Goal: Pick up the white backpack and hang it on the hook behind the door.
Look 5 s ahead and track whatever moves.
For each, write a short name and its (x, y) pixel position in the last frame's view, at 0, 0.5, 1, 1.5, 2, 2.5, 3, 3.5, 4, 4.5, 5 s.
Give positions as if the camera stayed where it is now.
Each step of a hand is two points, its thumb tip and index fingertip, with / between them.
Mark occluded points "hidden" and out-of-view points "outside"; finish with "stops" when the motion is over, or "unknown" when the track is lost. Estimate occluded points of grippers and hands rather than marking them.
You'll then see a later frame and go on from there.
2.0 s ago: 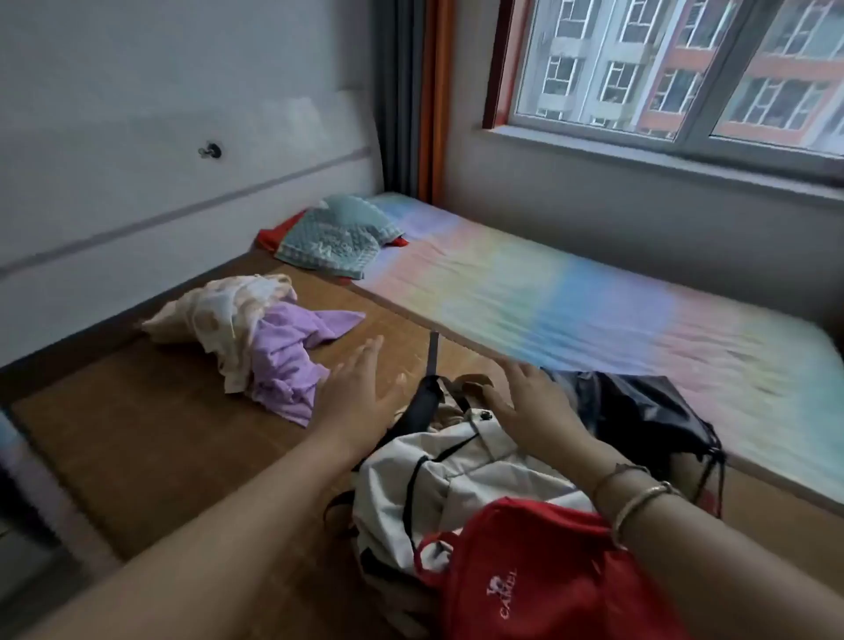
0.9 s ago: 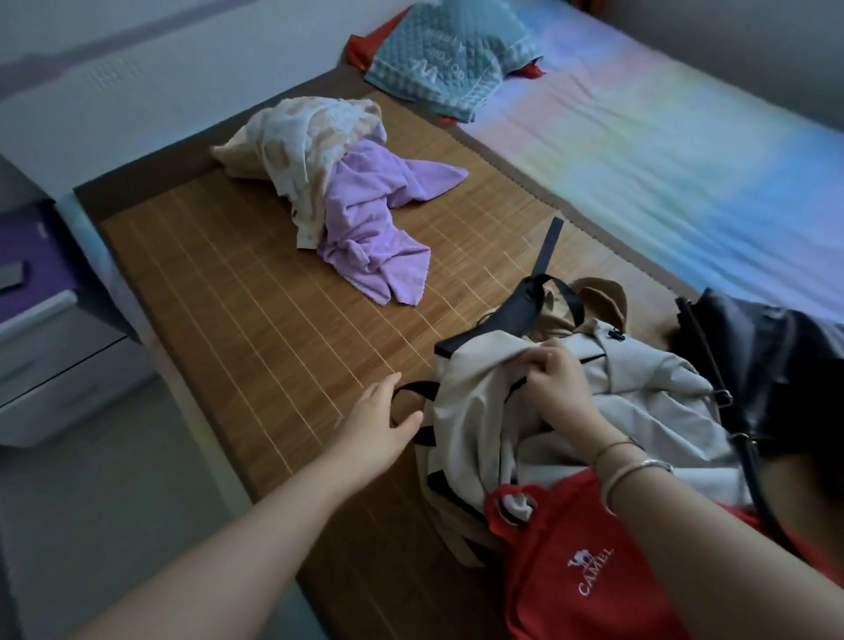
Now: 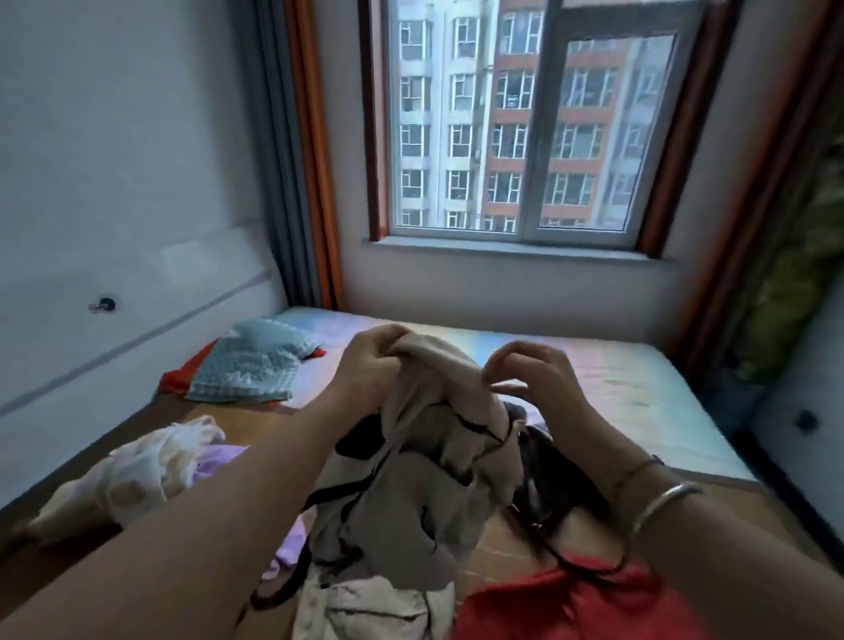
white backpack with black trim: (419, 468) outside hidden hidden hidden hidden hidden hidden hidden hidden hidden
left hand: (403, 367)/(426, 348) outside unknown
right hand: (500, 372)/(484, 372) outside unknown

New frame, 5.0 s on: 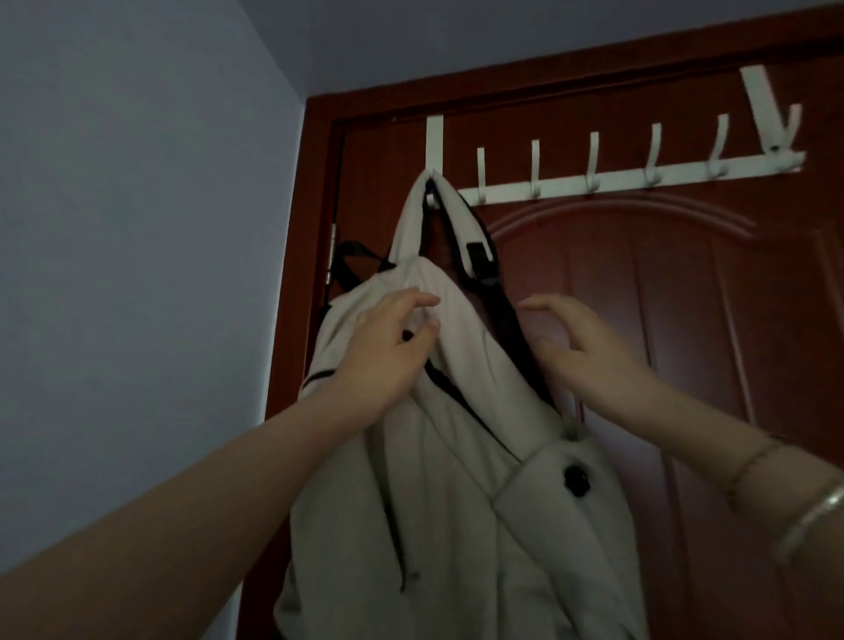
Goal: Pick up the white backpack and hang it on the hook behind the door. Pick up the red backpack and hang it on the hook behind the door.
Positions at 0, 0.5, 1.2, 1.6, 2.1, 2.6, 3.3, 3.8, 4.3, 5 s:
left hand: (436, 310)/(443, 290) outside/(576, 591) unknown
right hand: (535, 334)/(514, 298) outside/(780, 612) unknown

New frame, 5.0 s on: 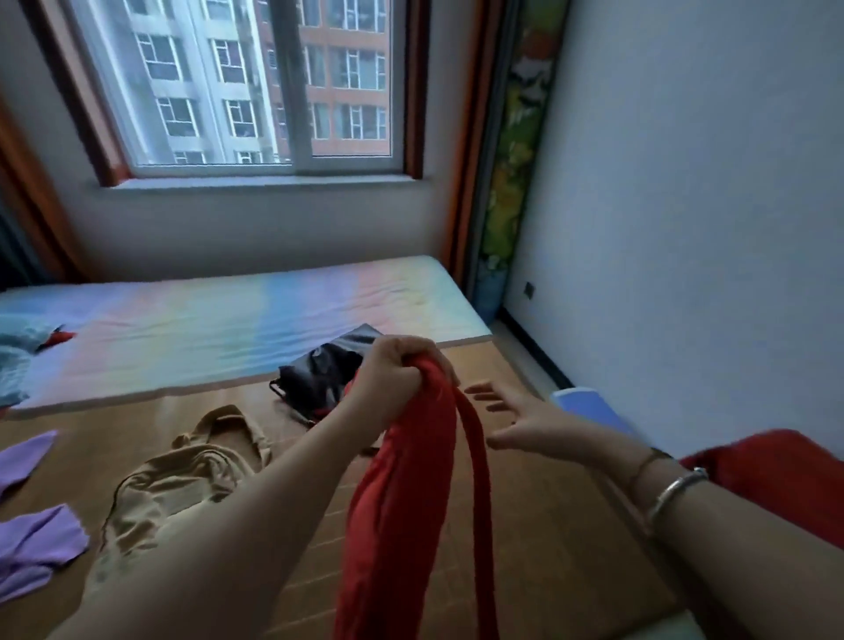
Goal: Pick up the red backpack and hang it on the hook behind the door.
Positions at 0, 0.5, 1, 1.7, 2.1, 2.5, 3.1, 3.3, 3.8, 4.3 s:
red Camel backpack: (402, 515) outside hidden hidden hidden hidden hidden hidden hidden hidden
left hand: (411, 396)/(456, 387) outside unknown
right hand: (474, 440)/(461, 391) outside unknown

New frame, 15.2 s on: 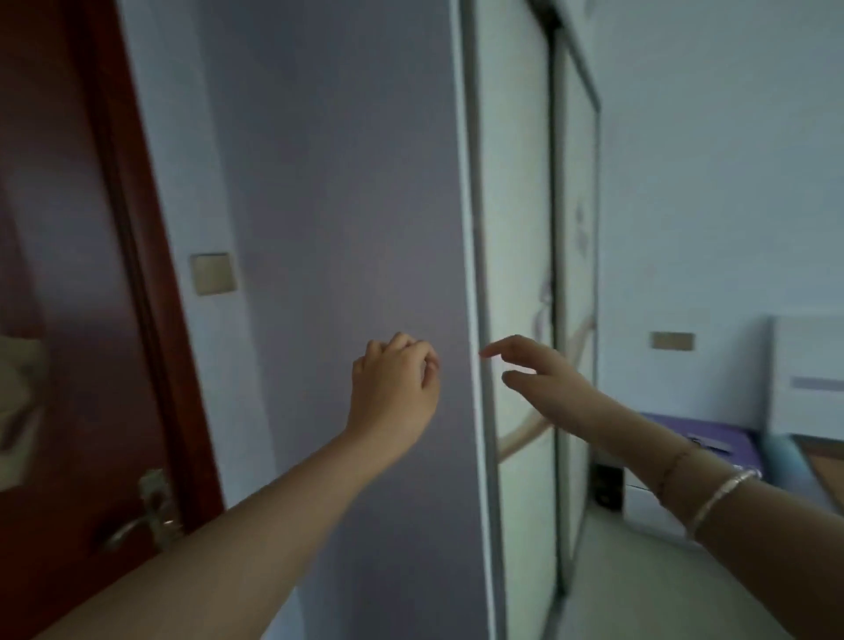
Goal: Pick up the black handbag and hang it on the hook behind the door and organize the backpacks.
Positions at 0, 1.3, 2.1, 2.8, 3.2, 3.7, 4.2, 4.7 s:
left hand: (426, 360)/(436, 362) outside outside outside unknown
right hand: (509, 379)/(478, 354) outside unknown

